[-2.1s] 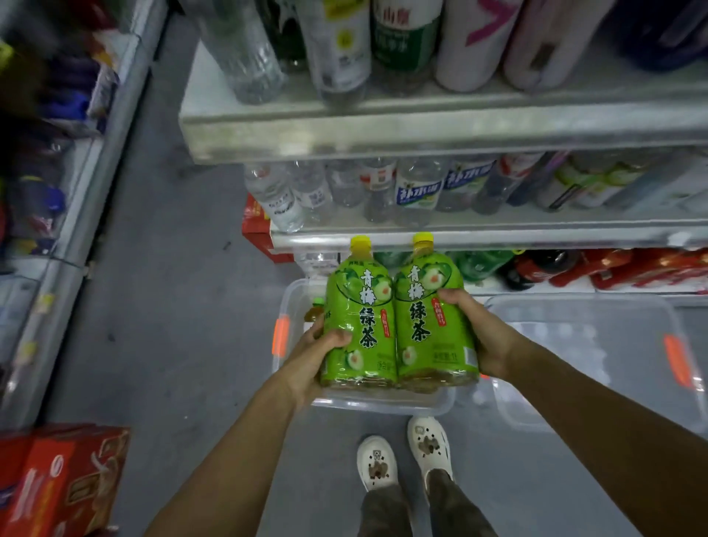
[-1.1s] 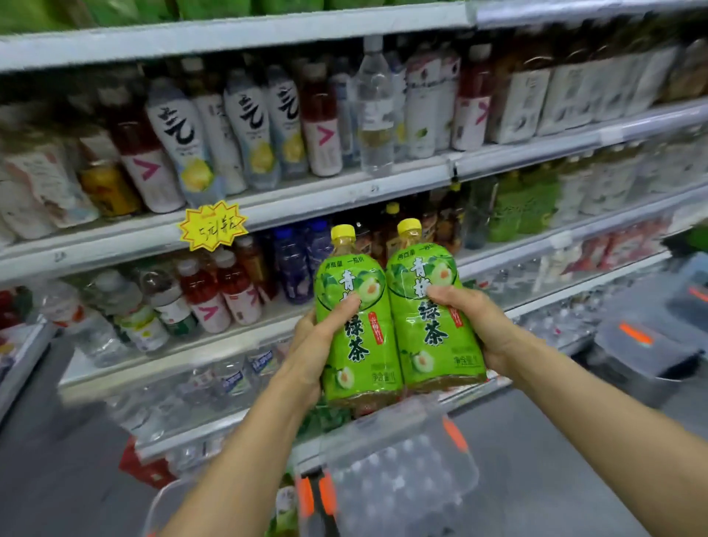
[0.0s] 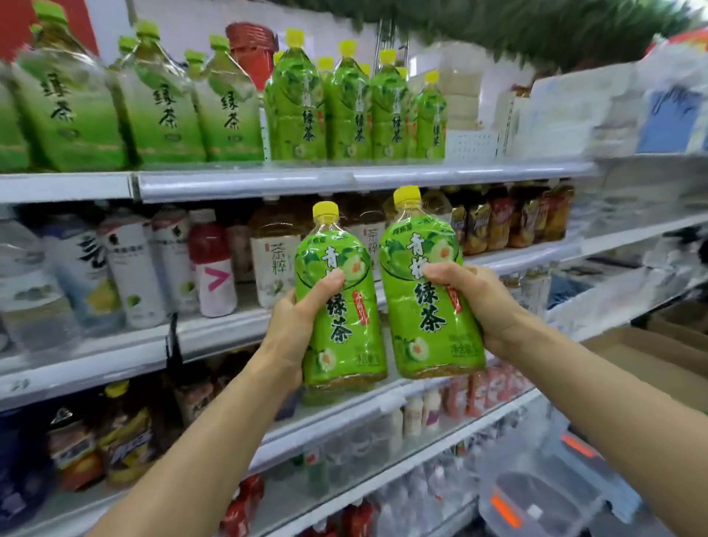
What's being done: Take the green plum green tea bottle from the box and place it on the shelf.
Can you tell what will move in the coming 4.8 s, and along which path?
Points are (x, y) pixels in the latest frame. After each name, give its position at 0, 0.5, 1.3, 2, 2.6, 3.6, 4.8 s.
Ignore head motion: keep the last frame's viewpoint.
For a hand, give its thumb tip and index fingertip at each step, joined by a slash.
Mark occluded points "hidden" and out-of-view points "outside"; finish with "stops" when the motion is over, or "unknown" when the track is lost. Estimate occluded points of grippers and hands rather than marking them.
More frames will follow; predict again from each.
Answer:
large green plum tea bottle, yellow cap: (428, 288) (492, 191) (452, 101) (425, 116) hidden (435, 115) (435, 115)
large green plum tea bottle, yellow cap: (338, 301) (438, 195) (434, 130) (428, 133) (487, 114) (481, 115) (524, 123)
left hand: (347, 280)/(342, 284) (432, 181)/(413, 194) (436, 115)/(409, 131) (428, 118)/(401, 135) (491, 102)/(441, 111) (448, 145)/(426, 103) (409, 284)/(375, 249)
right hand: (427, 279)/(414, 279) (498, 183)/(477, 185) (451, 93)/(457, 87) (426, 113)/(424, 111) (484, 139)/(458, 132) (464, 133)/(449, 132) (440, 269)/(436, 237)

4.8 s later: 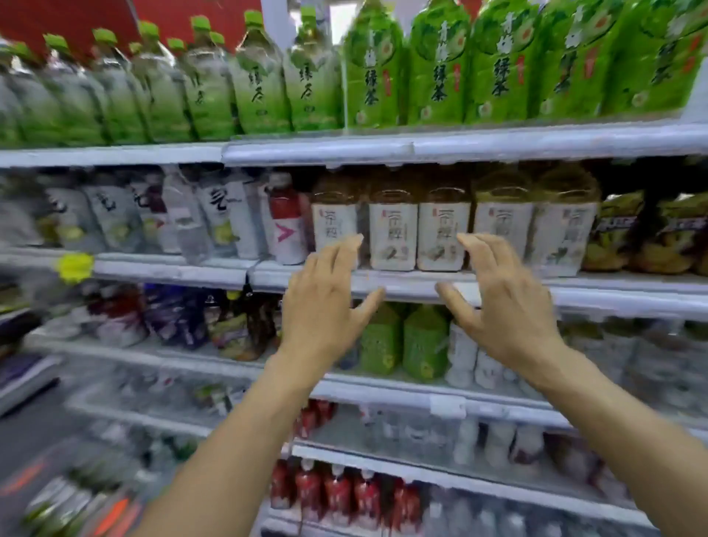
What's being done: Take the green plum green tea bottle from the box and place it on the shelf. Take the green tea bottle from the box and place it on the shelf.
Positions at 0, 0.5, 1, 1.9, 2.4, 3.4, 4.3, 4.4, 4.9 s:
small green tea bottle, green cap: hidden hidden hidden (75, 501) (96, 517) (42, 475) (90, 412) (116, 401) (383, 345)
small green tea bottle, green cap: hidden hidden hidden (47, 492) (66, 512) (15, 464) (95, 379) (121, 363) (330, 308)
left hand: (382, 288)/(358, 238) (87, 426)/(80, 387) (16, 475)/(15, 467) (24, 521)/(23, 525) (63, 530)/(57, 518) (11, 482)/(13, 470) (51, 420)/(66, 369) (79, 404)/(91, 355) (317, 344)/(313, 302)
right hand: (440, 281)/(459, 238) (162, 406)/(186, 363) (83, 428)/(108, 406) (50, 521)/(69, 521) (74, 533)/(107, 527) (9, 490)/(52, 487) (54, 435)/(97, 421) (82, 423)/(122, 410) (341, 359)/(394, 352)

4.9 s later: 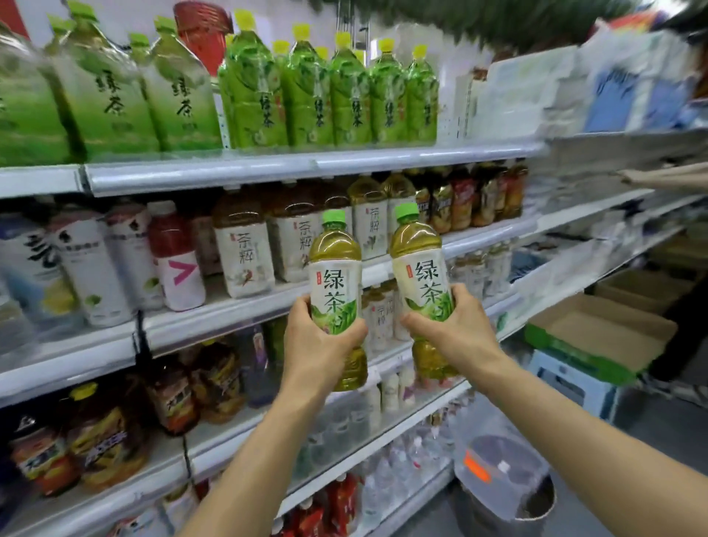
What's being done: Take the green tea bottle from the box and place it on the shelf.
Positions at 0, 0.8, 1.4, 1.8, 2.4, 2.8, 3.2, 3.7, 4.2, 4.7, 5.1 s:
small green tea bottle, green cap: (423, 290) (491, 169) (489, 81) (456, 100) (435, 106) (494, 82) (463, 103) (444, 105) (445, 104) (449, 105) (470, 101)
small green tea bottle, green cap: (335, 299) (451, 176) (470, 122) (459, 112) (461, 111) (490, 104) (500, 76) (482, 101) (474, 104) (466, 105) (486, 102)
left hand: (366, 319)/(331, 295) (463, 191)/(444, 178) (478, 131)/(460, 121) (465, 119)/(447, 112) (463, 120)/(447, 112) (485, 119)/(471, 102) (469, 107)/(447, 99) (447, 130)/(420, 112) (443, 130)/(419, 119) (439, 136)/(417, 121) (457, 129)/(442, 109)
right hand: (400, 315)/(427, 293) (481, 182)/(486, 172) (473, 97)/(480, 88) (441, 114)/(448, 107) (421, 122)/(423, 114) (483, 90)/(468, 94) (486, 71)/(487, 64) (460, 112)/(458, 106) (451, 128)/(451, 122) (443, 130)/(440, 125) (462, 134)/(461, 129)

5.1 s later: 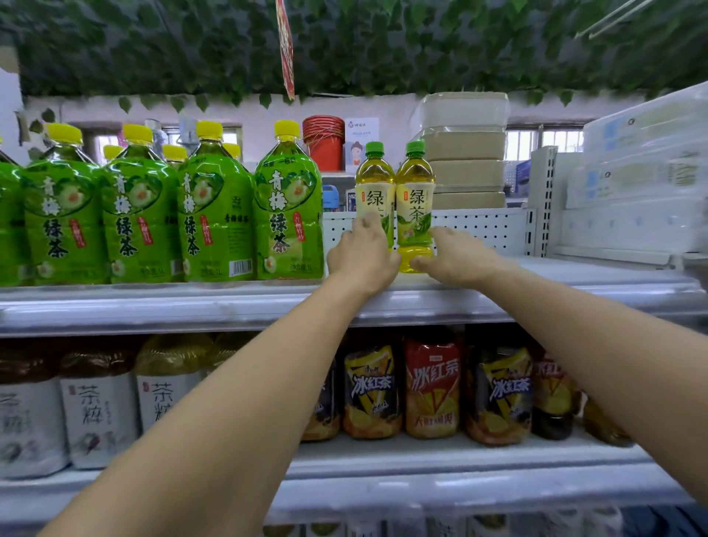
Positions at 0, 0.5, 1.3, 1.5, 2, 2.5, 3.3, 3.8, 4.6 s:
left hand: (395, 251)/(371, 215) (305, 462)/(262, 374) unknown
right hand: (409, 261)/(428, 248) (361, 444)/(379, 365) unknown

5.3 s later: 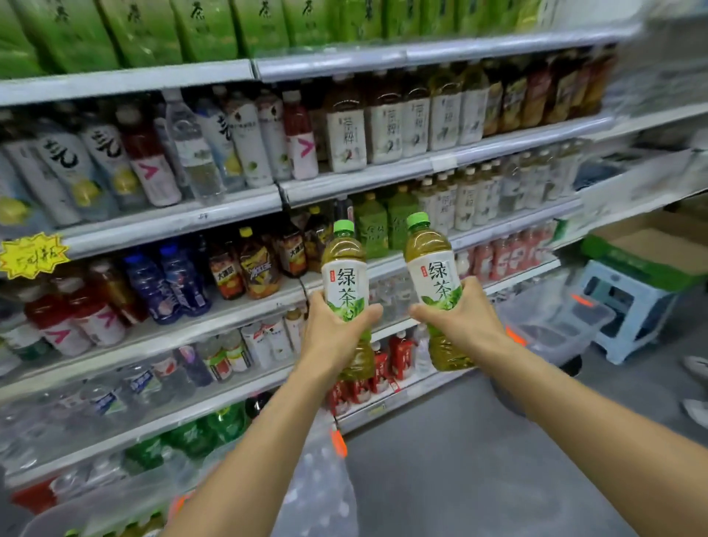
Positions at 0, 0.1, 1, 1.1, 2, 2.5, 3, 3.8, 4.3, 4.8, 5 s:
small green tea bottle, green cap: (438, 290) (458, 252) (623, 77) (636, 64) outside outside outside outside outside stops
small green tea bottle, green cap: (347, 298) (367, 260) (551, 97) (567, 84) (578, 0) outside outside outside outside outside outside
left hand: (381, 303)/(341, 292) (400, 265)/(359, 254) (573, 95)/(534, 98) (589, 81)/(549, 85) outside/(567, 0) outside outside outside outside outside (543, 6)/(504, 5)
right hand: (409, 307)/(445, 290) (430, 272)/(465, 256) (597, 93)/(617, 81) (611, 79)/(629, 69) outside outside (544, 4)/outside (540, 20)/(535, 13) outside outside outside

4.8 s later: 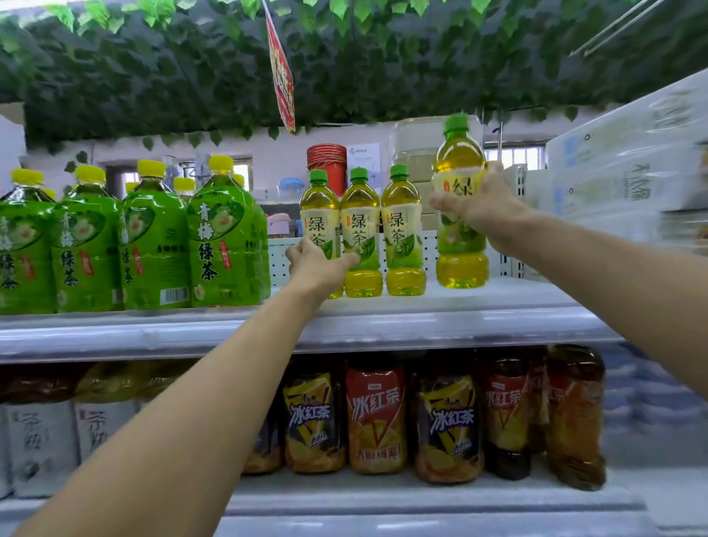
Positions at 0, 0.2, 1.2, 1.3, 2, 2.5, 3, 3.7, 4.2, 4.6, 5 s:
small green tea bottle, green cap: (321, 233) (322, 233) (323, 233) (323, 231) (155, 256) hidden hidden hidden hidden hidden hidden
small green tea bottle, green cap: (460, 203) (467, 223) (445, 228) (446, 228) (281, 255) hidden hidden hidden hidden hidden hidden
left hand: (358, 247)/(311, 235) (361, 259)/(313, 252) (364, 262)/(326, 252) (358, 265)/(315, 254) outside unknown
right hand: (429, 199)/(464, 175) (439, 218)/(473, 195) (429, 271)/(444, 254) (430, 279)/(443, 257) outside/(84, 453) outside outside outside outside outside outside

